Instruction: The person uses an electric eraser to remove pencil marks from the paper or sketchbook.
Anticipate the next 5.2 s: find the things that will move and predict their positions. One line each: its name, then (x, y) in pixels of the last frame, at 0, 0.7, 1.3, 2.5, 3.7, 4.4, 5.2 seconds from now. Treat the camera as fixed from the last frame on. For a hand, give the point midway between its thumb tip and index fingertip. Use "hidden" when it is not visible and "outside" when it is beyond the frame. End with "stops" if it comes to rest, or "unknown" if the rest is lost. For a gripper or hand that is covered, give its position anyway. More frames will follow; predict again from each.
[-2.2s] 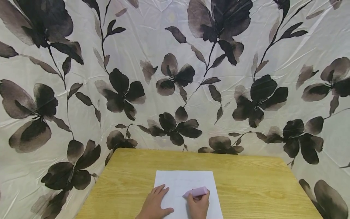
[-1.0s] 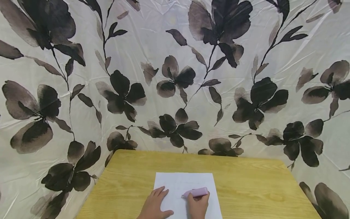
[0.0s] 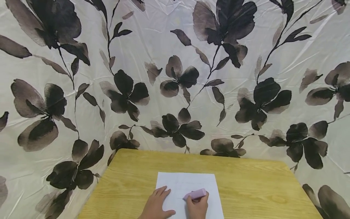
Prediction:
right hand: (189, 192) (190, 192) (190, 191) (188, 192) (186, 191) (185, 191) (182, 190)

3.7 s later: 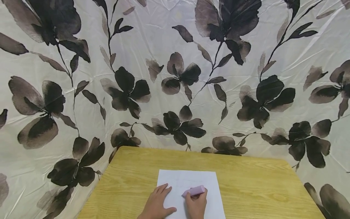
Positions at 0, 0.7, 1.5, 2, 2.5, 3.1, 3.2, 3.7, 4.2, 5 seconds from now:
light purple electric eraser: (195, 191) (193, 191) (191, 190) (192, 191) (192, 191) (195, 191) (193, 191) (199, 191) (195, 192) (210, 191)
right hand: (187, 189) (186, 189) (184, 189) (184, 189) (184, 189) (187, 189) (187, 189) (191, 189) (189, 189) (203, 188)

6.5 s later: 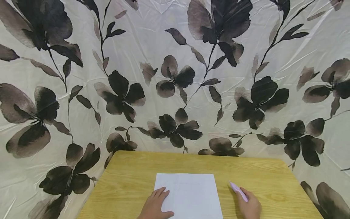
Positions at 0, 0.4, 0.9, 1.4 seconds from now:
light purple electric eraser: (238, 191) (247, 188) (252, 187) (256, 189)
right hand: (233, 187) (242, 186) (246, 187) (250, 188)

